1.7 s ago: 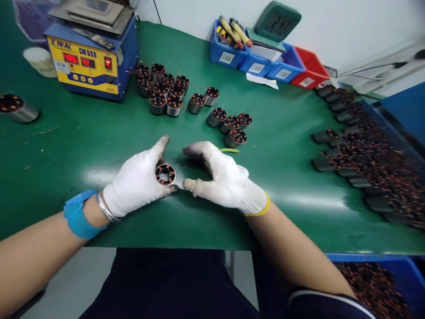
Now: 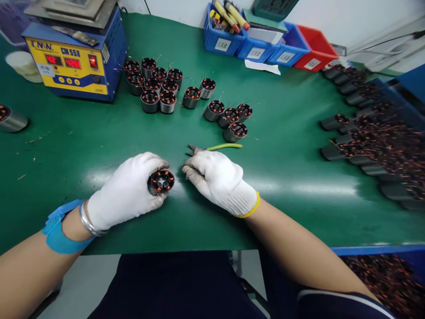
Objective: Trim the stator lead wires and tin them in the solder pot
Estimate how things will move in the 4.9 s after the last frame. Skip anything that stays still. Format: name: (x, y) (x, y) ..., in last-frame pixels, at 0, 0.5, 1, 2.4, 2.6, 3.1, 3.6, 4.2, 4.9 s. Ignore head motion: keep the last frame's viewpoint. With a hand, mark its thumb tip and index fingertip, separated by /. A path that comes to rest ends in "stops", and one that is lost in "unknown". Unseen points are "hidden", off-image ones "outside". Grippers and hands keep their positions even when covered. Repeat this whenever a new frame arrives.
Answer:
copper-wound stator: (161, 182) (167, 184) (166, 182) (163, 187) (161, 190) (164, 184) (154, 178) (154, 181) (160, 186)
left hand: (163, 189)/(167, 169) (165, 192)/(167, 143) (158, 192)/(169, 147) (162, 167)/(160, 171) (165, 158)/(164, 162) (173, 191)/(166, 180) (161, 190)/(153, 173) (165, 185)/(165, 176) (165, 186)/(168, 180)
right hand: (184, 167)/(185, 171) (175, 163)/(173, 160) (183, 164)/(186, 164) (163, 202)/(163, 175) (164, 180)/(166, 180) (183, 178)/(185, 179) (175, 201)/(176, 156) (180, 184)/(177, 187) (180, 181)/(186, 193)

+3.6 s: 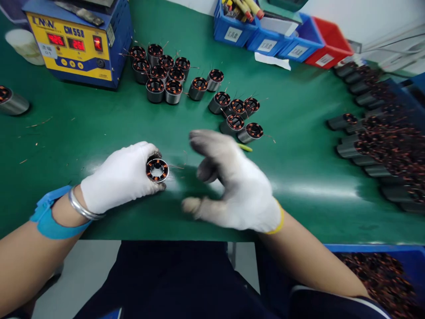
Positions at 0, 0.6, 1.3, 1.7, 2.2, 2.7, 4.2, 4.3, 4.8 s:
copper-wound stator: (157, 169) (157, 172) (163, 177) (165, 178) (169, 180) (166, 171) (165, 172) (165, 186) (157, 163)
left hand: (164, 181)/(156, 164) (168, 176)/(168, 168) (168, 177)/(170, 172) (168, 175)/(174, 174) (168, 182)/(172, 175) (162, 159)/(166, 157) (159, 146)/(156, 158) (176, 168)/(182, 172) (177, 171)/(168, 149)
right hand: (179, 191)/(181, 146) (183, 175)/(180, 179) (184, 173)/(188, 185) (197, 150)/(188, 160) (167, 184)/(177, 187) (182, 179)/(184, 176) (184, 174)/(187, 174) (180, 178)/(186, 178) (190, 177)/(188, 143)

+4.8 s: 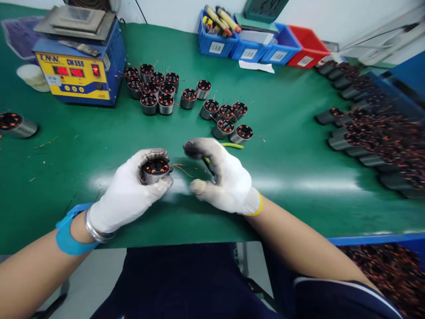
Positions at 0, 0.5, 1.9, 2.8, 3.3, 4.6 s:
copper-wound stator: (155, 170) (155, 180) (147, 174) (139, 173) (167, 178) (173, 170)
green-handled cutting pliers: (214, 152) (214, 152) (176, 175) (171, 169) (178, 153) (190, 151)
left hand: (174, 176)/(165, 156) (162, 184)/(163, 163) (154, 161)/(160, 160) (154, 175)/(141, 163) (163, 182)/(162, 174) (160, 170)/(157, 168)
right hand: (185, 180)/(182, 149) (222, 170)/(220, 161) (186, 197)/(178, 185) (177, 187)/(175, 177) (169, 182)/(174, 167) (175, 180)/(180, 158)

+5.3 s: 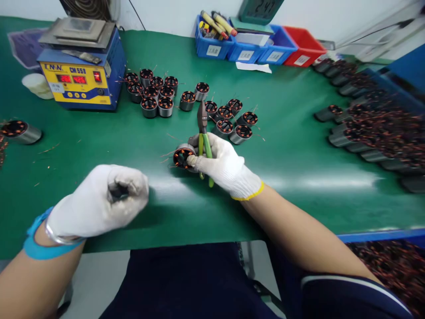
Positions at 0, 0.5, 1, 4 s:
copper-wound stator: (185, 158) (175, 166) (176, 164) (144, 182)
green-handled cutting pliers: (204, 136) (195, 145) (195, 145) hidden
left hand: (151, 186)/(140, 199) (113, 139)/(121, 154) (111, 143)/(118, 166) (150, 149)/(152, 124)
right hand: (182, 162)/(190, 150) (177, 170)/(183, 155) (175, 166)/(181, 154) unknown

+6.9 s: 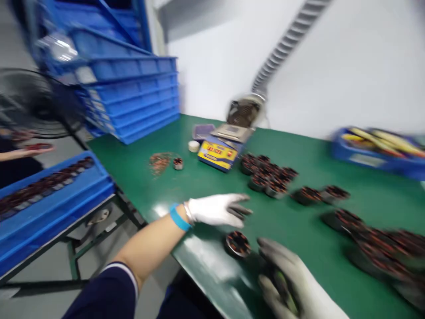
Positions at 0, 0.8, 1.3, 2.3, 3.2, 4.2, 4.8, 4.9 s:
copper-wound stator: (238, 245) (236, 242) (236, 242) (236, 243) (228, 237) hidden hidden hidden
green-handled cutting pliers: hidden (281, 259) (280, 257) (277, 242) (220, 247) (322, 310) (298, 315) (296, 314)
left hand: (244, 234)/(247, 198) (249, 236)/(256, 214) (248, 233)/(256, 215) (245, 233)/(260, 214) (231, 194)/(224, 180) (290, 244)/(258, 200) (191, 243)/(192, 205) (188, 215)/(183, 187)

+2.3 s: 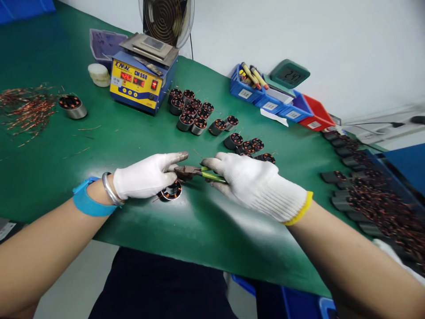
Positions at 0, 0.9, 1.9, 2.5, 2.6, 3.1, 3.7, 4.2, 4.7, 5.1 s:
copper-wound stator: (171, 190) (161, 188) hidden hidden hidden hidden hidden hidden hidden hidden
copper-wound stator: (72, 106) (72, 106) (72, 106) (72, 106) (72, 106) (72, 106) (102, 121) (187, 172) (186, 174) (187, 176)
green-handled cutting pliers: (202, 173) (155, 203) (227, 207) (214, 219) (213, 219) (210, 213) (208, 195) (212, 235) stops
left hand: (178, 178)/(189, 153) (161, 140)/(152, 124) (208, 168)/(186, 139) (126, 208)/(117, 167) (114, 181)/(97, 147) (148, 148)/(127, 124) (121, 120)/(70, 79) (197, 177)/(183, 138) (177, 139)/(160, 117) (195, 185)/(185, 135)
right hand: (211, 179)/(206, 167) (176, 203)/(168, 194) (228, 209)/(224, 189) (218, 214)/(211, 200) (218, 214)/(212, 200) (214, 210)/(207, 196) (213, 199)/(211, 185) (199, 177)/(200, 174) (197, 175)/(197, 177) (203, 175)/(201, 178)

